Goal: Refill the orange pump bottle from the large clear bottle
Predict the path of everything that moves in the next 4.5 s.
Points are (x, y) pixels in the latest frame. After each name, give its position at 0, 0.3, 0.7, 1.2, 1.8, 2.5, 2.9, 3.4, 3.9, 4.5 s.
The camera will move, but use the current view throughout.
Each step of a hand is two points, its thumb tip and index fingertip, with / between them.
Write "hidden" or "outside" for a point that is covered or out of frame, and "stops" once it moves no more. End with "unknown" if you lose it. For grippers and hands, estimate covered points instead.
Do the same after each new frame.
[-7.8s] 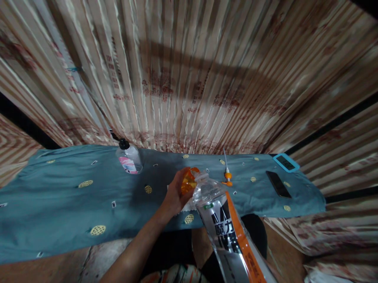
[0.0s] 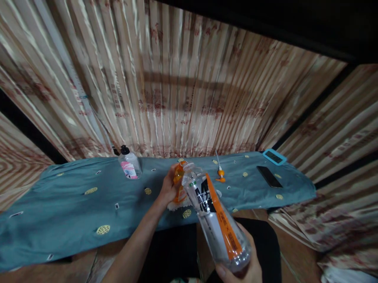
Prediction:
large clear bottle with orange and silver label: (215, 219) (214, 210) (213, 207) (212, 203) (212, 202) (216, 204) (216, 202) (218, 204) (219, 206) (219, 202)
right hand: (219, 258)/(234, 224) (218, 252)/(232, 219) (220, 250)/(232, 215) (218, 246)/(230, 214) (220, 242)/(229, 212) (227, 245)/(230, 215) (228, 241)/(230, 217) (230, 239)/(229, 219) (233, 243)/(231, 218) (235, 238)/(232, 216)

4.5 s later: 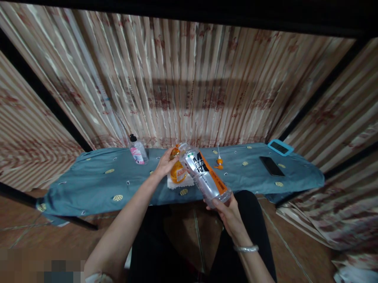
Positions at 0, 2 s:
right hand: (212, 199)/(216, 188) (221, 202)/(222, 192)

